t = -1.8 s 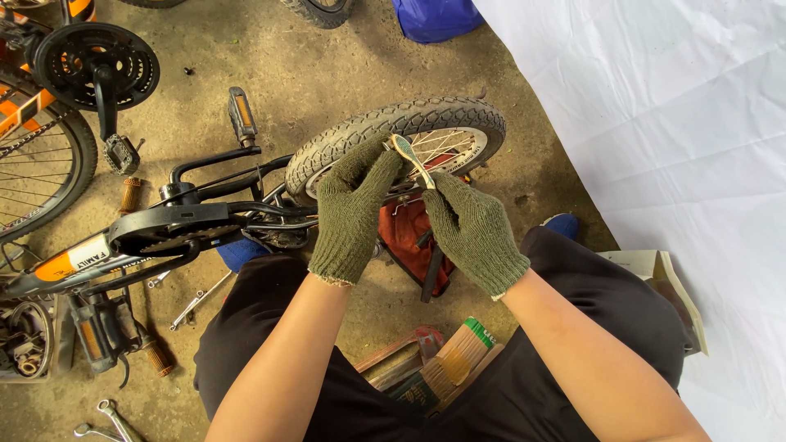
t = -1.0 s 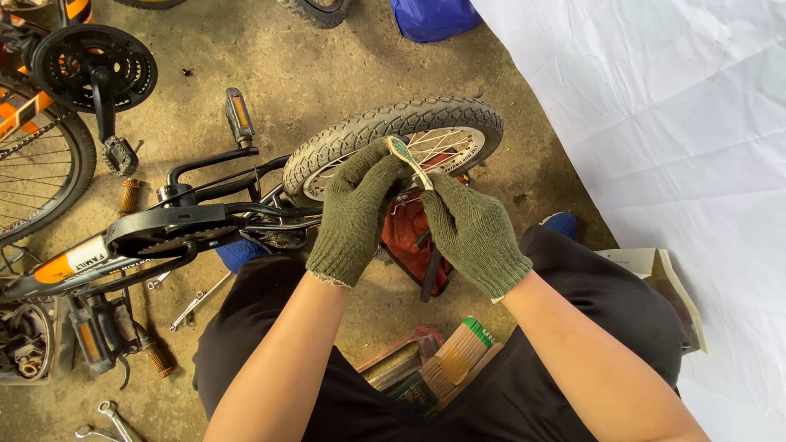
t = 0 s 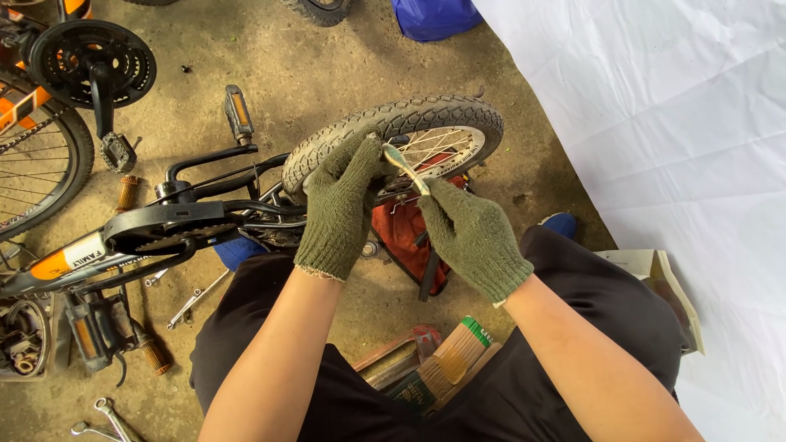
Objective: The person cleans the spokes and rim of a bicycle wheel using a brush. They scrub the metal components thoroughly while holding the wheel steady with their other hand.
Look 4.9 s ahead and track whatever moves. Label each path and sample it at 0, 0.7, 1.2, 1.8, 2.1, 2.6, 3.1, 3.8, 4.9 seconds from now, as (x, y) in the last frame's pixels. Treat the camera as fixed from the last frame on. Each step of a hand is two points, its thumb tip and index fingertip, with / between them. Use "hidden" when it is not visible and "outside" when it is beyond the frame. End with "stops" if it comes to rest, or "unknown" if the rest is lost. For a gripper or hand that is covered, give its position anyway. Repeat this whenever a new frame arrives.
small metal nut: (373, 139) (384, 144) (381, 142) (377, 142) (386, 146) (380, 148) (386, 150) (383, 153) hidden
left hand: (384, 143)/(380, 130) (392, 148)/(386, 133) (398, 143)/(393, 130) (368, 151)/(379, 144) (367, 151)/(386, 146) (375, 154)/(393, 148) (379, 152)/(388, 155) (384, 154)/(385, 138) (407, 175)/(378, 127)
right hand: (416, 207)/(426, 181) (415, 214)/(428, 187) (416, 211)/(430, 179) (416, 210)/(426, 175) (442, 196)/(440, 171) (440, 197)/(434, 175) (432, 195)/(430, 170) (426, 202)/(428, 179) (434, 198)/(428, 186)

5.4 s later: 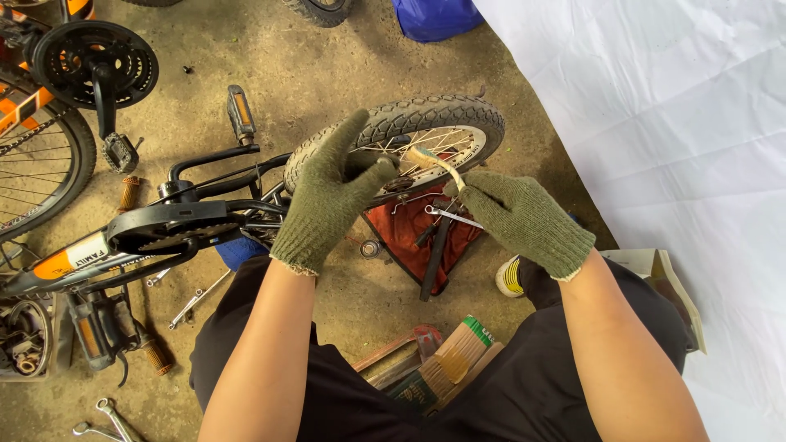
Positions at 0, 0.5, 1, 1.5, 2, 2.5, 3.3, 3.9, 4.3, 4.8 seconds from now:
white and green toothbrush: (447, 168) (447, 173) (451, 180) (428, 175) (430, 180) (439, 185) (456, 153) (415, 170) (417, 163) (418, 163)
small metal nut: (384, 162) (393, 174) (389, 177) (396, 174) (387, 173) (393, 178) (385, 152) (389, 146) stops
left hand: (405, 172)/(373, 116) (412, 182)/(384, 116) (396, 193)/(380, 126) (404, 180)/(394, 146) (395, 184)/(390, 145) (393, 187)/(390, 123) (392, 158)/(388, 132) (387, 150)/(388, 133) (404, 151)/(405, 136) (397, 154)/(396, 139)
right hand: (464, 195)/(455, 183) (462, 198)/(453, 186) (472, 204)/(466, 188) (450, 191)/(438, 161) (458, 197)/(449, 184) (467, 197)/(457, 182) (467, 177)/(462, 157) (435, 191)/(431, 166) (432, 186)/(432, 163) (434, 183)/(432, 169)

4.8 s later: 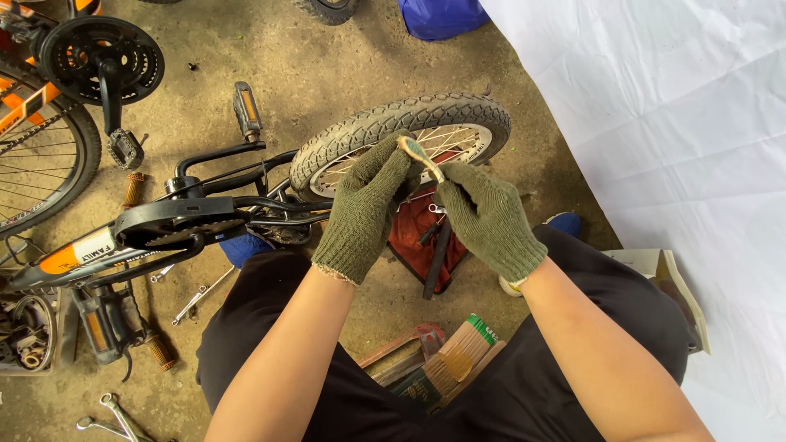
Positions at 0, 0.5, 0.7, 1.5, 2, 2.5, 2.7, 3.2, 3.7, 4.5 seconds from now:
white and green toothbrush: (427, 161) (432, 152) (421, 164) (432, 156) (429, 158) (424, 164) (425, 160) (427, 159) (440, 147) (420, 179)
small metal nut: (403, 145) (404, 147) hidden hidden hidden hidden hidden hidden (408, 157) (381, 143)
left hand: (407, 151)/(406, 137) (407, 153)/(409, 140) (405, 154)/(407, 137) (421, 150)/(418, 138) (426, 155)/(413, 136) (409, 149)/(407, 133) (411, 150)/(406, 131) (404, 154)/(399, 133) (409, 158)/(387, 125) (383, 144)/(342, 100)
right hand: (443, 181)/(441, 167) (445, 186)/(445, 167) (443, 188)/(441, 170) (431, 187)/(436, 168) (433, 189)/(439, 171) (435, 187)/(435, 171) (428, 189)/(434, 172) (434, 189)/(435, 173) (443, 175)/(446, 162) (445, 192)/(440, 178)

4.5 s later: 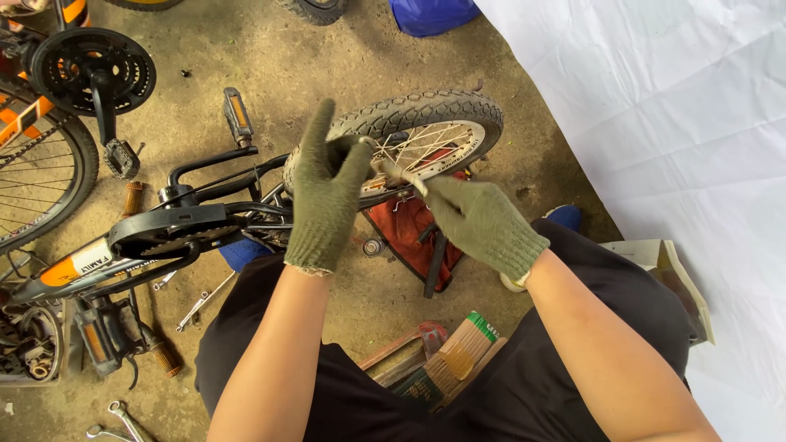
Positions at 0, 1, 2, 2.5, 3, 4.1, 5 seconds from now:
white and green toothbrush: (409, 178) (413, 163) (410, 161) (410, 160) (408, 163) (404, 157) (407, 151)
small metal nut: (367, 144) (382, 153) hidden hidden (377, 143) (352, 131) (381, 140)
left hand: (368, 145)/(326, 102) (385, 163)/(361, 113) (396, 160)/(372, 116) (402, 169)/(376, 117) (372, 152)/(376, 130) (354, 133)/(343, 108) (387, 146)/(385, 136)
right hand: (434, 191)/(429, 176) (433, 191)/(427, 182) (430, 192)/(426, 178) (430, 187)/(429, 180) (429, 185)/(427, 166) (402, 186)/(411, 169) (414, 184)/(416, 164)

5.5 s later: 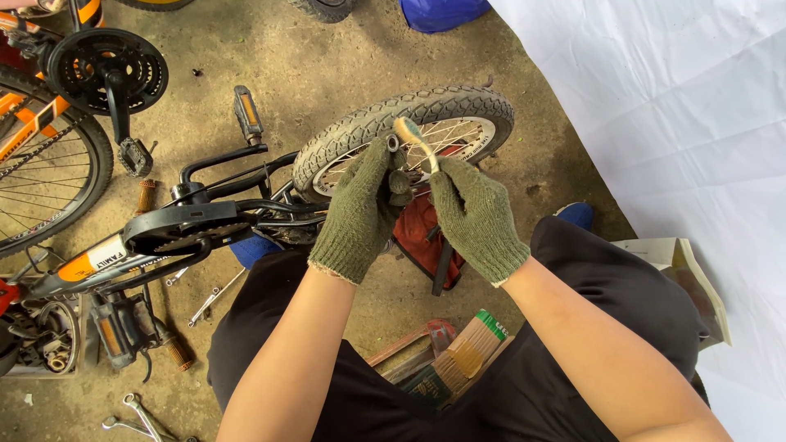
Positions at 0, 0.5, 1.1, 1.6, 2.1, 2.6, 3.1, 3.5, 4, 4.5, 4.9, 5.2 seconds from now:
white and green toothbrush: (424, 146) (415, 149) (436, 136) (417, 156) (419, 157) (418, 160) (420, 164) (421, 155) (419, 148) (413, 155) (421, 144) (418, 148)
left hand: (386, 147)/(395, 144) (384, 143)/(390, 133) (395, 144)/(392, 127) (386, 141)/(383, 124) (397, 142)/(394, 127) (388, 139)/(386, 124) (386, 137)/(384, 121) (407, 148)/(400, 132) (408, 147)/(405, 136) (390, 141)/(389, 131) (420, 148)/(414, 136) (404, 142)/(399, 128)
right hand: (424, 182)/(432, 163) (423, 181)/(425, 161) (445, 170)/(446, 148) (444, 177)/(455, 158) (442, 177)/(441, 159) (424, 195)/(425, 180) (424, 193)/(422, 187) (427, 193)/(431, 176) (425, 192)/(423, 175) (411, 202)/(418, 176) stops

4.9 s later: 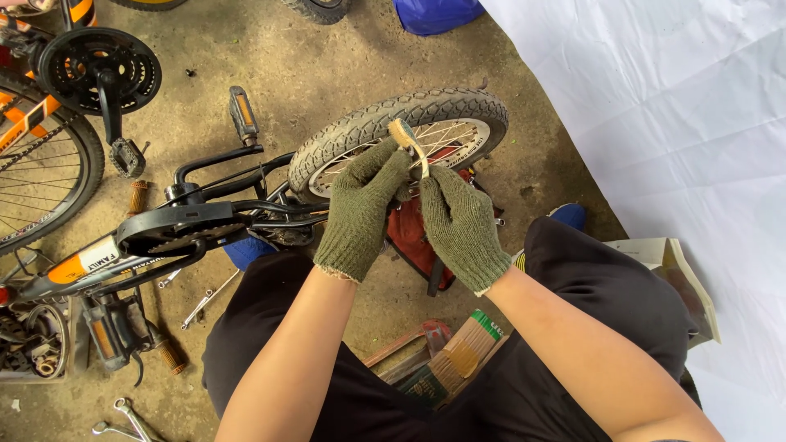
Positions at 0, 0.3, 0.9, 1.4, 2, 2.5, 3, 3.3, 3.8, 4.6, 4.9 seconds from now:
white and green toothbrush: (416, 147) (414, 151) (418, 150) (417, 149) (413, 153) (414, 152) (412, 152) (410, 153) (404, 155) (433, 151) (469, 210)
small metal nut: (403, 149) (392, 142) (398, 147) (396, 144) (393, 145) (399, 148) (394, 146) (392, 146) (385, 143) stops
left hand: (415, 152)/(410, 140) (400, 146)/(395, 131) (404, 149)/(404, 138) (403, 149)/(399, 136) (405, 151)/(400, 138) (409, 150)/(404, 140) (406, 147)/(400, 135) (400, 148)/(393, 135) (397, 145)/(388, 134) (395, 152)/(386, 137) (389, 138)/(387, 134)
right hand: (407, 200)/(414, 173) (406, 201)/(414, 174) (407, 202)/(413, 176) (411, 199)/(417, 174) (413, 195)/(417, 171) (408, 195)/(412, 171) (412, 195)/(416, 173) (413, 193)/(416, 172) (411, 190)/(414, 170) (431, 181)/(432, 174) (457, 203)/(465, 203)

